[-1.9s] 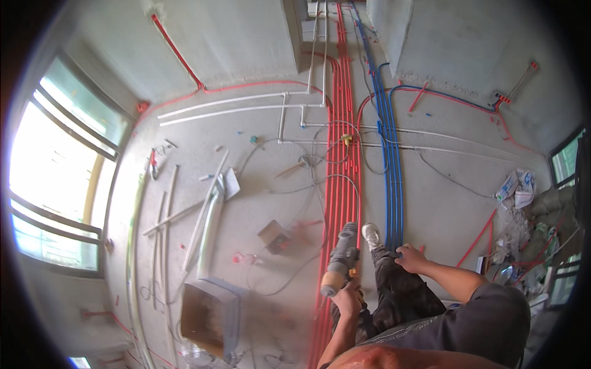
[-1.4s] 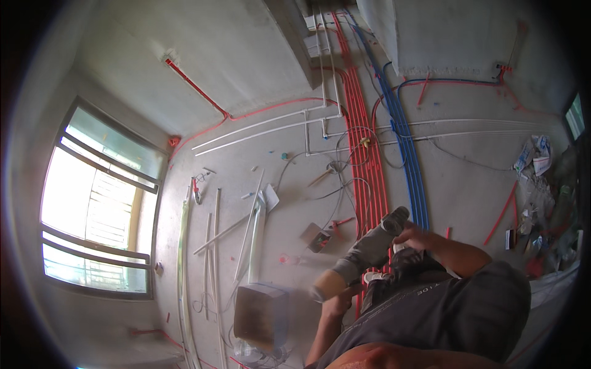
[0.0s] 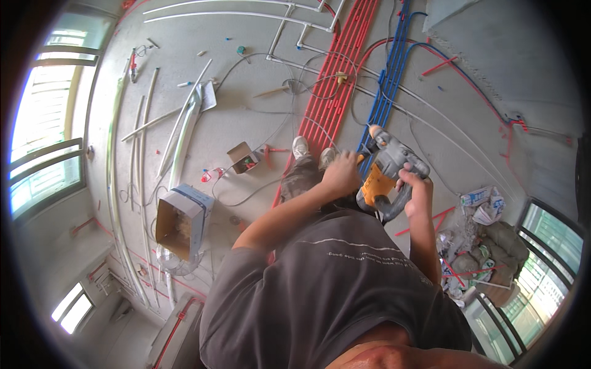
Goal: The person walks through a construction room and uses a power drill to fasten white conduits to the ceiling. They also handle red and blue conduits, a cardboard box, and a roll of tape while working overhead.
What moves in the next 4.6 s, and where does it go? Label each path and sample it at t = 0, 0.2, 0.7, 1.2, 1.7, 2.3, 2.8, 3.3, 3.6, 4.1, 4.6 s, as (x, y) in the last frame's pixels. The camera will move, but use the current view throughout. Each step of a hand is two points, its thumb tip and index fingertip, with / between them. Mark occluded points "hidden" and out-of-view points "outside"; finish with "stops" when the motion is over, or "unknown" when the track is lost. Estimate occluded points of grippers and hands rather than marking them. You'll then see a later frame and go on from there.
grey and orange rotary hammer drill: (388, 168) (401, 177) (401, 200) (437, 145) (453, 52) outside (406, 11) (403, 8) stops
yellow extension cord socket: (341, 77) (341, 77) (341, 77) (341, 77) (341, 77) (341, 77) (341, 77) (341, 77) (336, 80) (345, 80) (355, 80)
grey drill power cord with white plug: (334, 148) (375, 184) (278, 99) (247, 46) (315, 7) (367, 20) (366, 31) (366, 31) (369, 33) (364, 29) (367, 26)
left hand: (355, 176)/(355, 154) (362, 199)/(377, 188) (285, 80)/(277, 74) (274, 17)/(258, 26) outside outside (421, 18)/(420, 21) (345, 82)/(343, 87) (341, 83)/(332, 83) (337, 97)/(336, 98) (355, 89)/(353, 90)
right hand: (404, 172)/(406, 166) (433, 179)/(435, 182) (423, 218)/(420, 216) (452, 159)/(452, 159) (466, 51)/(468, 53) outside (414, 14)/(415, 15) (382, 20)/(379, 19) (374, 34)/(370, 32) stops

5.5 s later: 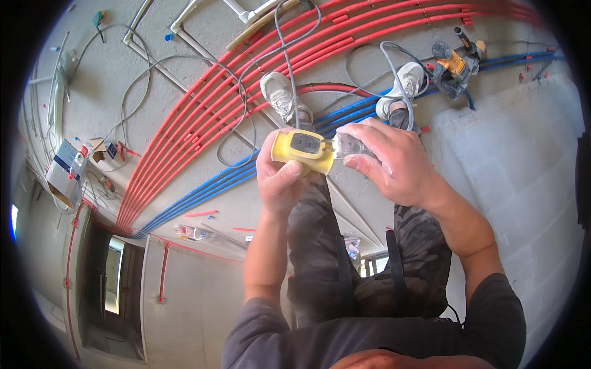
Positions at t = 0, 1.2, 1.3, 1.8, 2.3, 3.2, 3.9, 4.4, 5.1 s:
grey and orange rotary hammer drill: (455, 68) (455, 68) (455, 68) (451, 68) (480, 74) hidden hidden hidden hidden
yellow extension cord socket: (303, 149) (372, 165) (377, 167) (323, 124) (482, 213) (458, 78) (461, 25) stops
grey drill power cord with white plug: (349, 145) (407, 158) (416, 157) (335, 107) (436, 159) (485, 65) hidden hidden hidden
left hand: (297, 167)/(300, 132) (393, 170)/(384, 147) (401, 168)/(391, 145) (342, 133)/(325, 113) (465, 238)/(455, 213) (491, 87)/(480, 82) unknown
right hand: (351, 162)/(347, 131) (410, 171)/(405, 160) (416, 170)/(412, 157) (439, 87)/(435, 92) (481, 95)/(480, 94) unknown

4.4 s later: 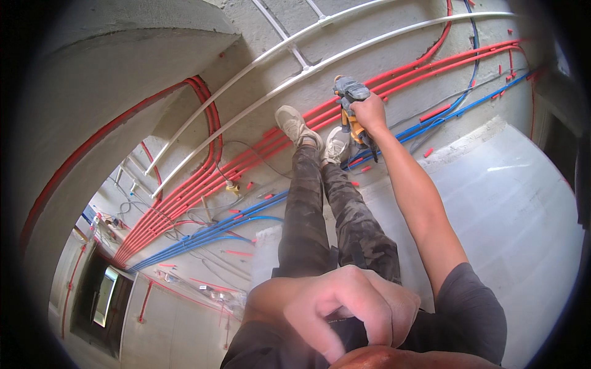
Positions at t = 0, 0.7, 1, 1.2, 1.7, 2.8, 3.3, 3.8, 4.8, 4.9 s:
grey and orange rotary hammer drill: (353, 100) (350, 92) (348, 93) (342, 85) (366, 65) (359, 77) (354, 86) (355, 85) (348, 86) (344, 86)
left hand: (324, 365)/(371, 357) (146, 296)/(190, 290) (116, 138)/(177, 130) (104, 70)/(193, 31) (386, 23)/(395, 33) (300, 101)/(303, 103) (300, 79)/(302, 81) (300, 79)/(300, 81) (329, 104)/(328, 109) (326, 113)/(326, 118)
right hand: (354, 104)/(355, 98) (350, 79)/(354, 86) (344, 77)/(351, 78) (334, 79)/(341, 81) (358, 89)/(356, 91) (367, 90)/(368, 86) (359, 102)/(362, 94) (361, 101)/(363, 94) (359, 104)/(359, 100) (359, 107)/(360, 103)

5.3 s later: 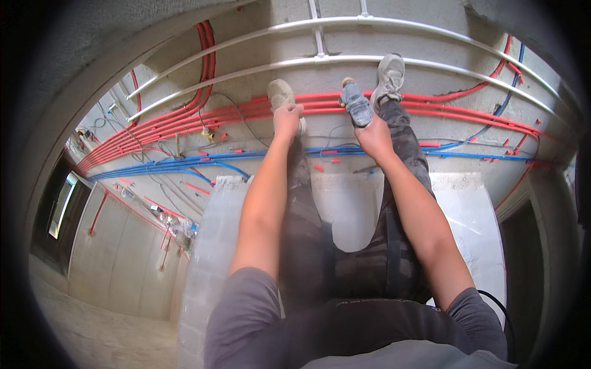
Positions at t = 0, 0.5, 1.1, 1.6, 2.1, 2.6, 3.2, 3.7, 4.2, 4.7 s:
grey and orange rotary hammer drill: (356, 102) (351, 107) (328, 66) (328, 62) (324, 59) (324, 52) (323, 46) (319, 48) (318, 51) (320, 75)
left hand: (301, 106)/(301, 111) (333, 88)/(334, 98) (313, 54)/(333, 56) (315, 52)/(333, 55) (311, 49)/(332, 54) (321, 50)/(332, 51) (325, 44)/(333, 43) (318, 49)/(331, 48) (324, 52)/(332, 49) (317, 75)/(328, 72)
right hand: (361, 127)/(363, 118) (348, 140)/(356, 133) (325, 100)/(334, 90) (326, 92)/(335, 84) (322, 86)/(331, 76) (320, 75)/(329, 68) (320, 67)/(328, 61) (317, 69)/(325, 63) (317, 73)/(324, 68) (320, 108)/(328, 97)

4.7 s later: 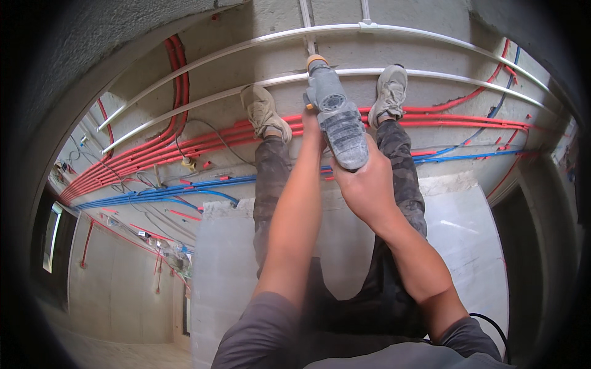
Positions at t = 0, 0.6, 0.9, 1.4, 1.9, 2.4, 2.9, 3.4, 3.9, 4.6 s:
grey and orange rotary hammer drill: (333, 111) (314, 85) (312, 85) (315, 82) (314, 78) (311, 71) (307, 70) (311, 67) (309, 68) (306, 66)
left hand: (315, 96)/(327, 92) (306, 79)/(317, 76) (305, 79)/(313, 75) (299, 83)/(311, 79) (309, 81)/(318, 78) (317, 70)/(317, 69) (302, 72)/(314, 70) unknown
right hand: (337, 156)/(346, 140) (309, 125)/(321, 112) (302, 123)/(316, 116) (311, 121)/(322, 111) (313, 114)/(321, 107) (307, 102)/(314, 97) (301, 98)/(311, 96) (305, 91)/(315, 94) (304, 98)/(313, 94) (299, 98)/(310, 93)

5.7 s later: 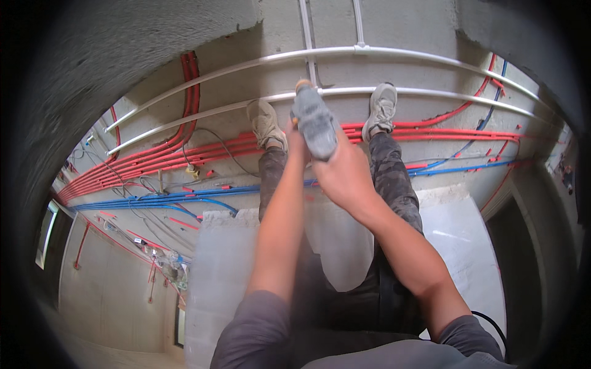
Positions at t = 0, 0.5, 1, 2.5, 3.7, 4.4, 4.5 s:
grey and orange rotary hammer drill: (313, 118) (294, 152) (273, 139) hidden hidden hidden hidden
right hand: (314, 156)/(322, 140) (312, 143)/(314, 140) (323, 135)/(329, 131) (45, 188)/(47, 185) unknown

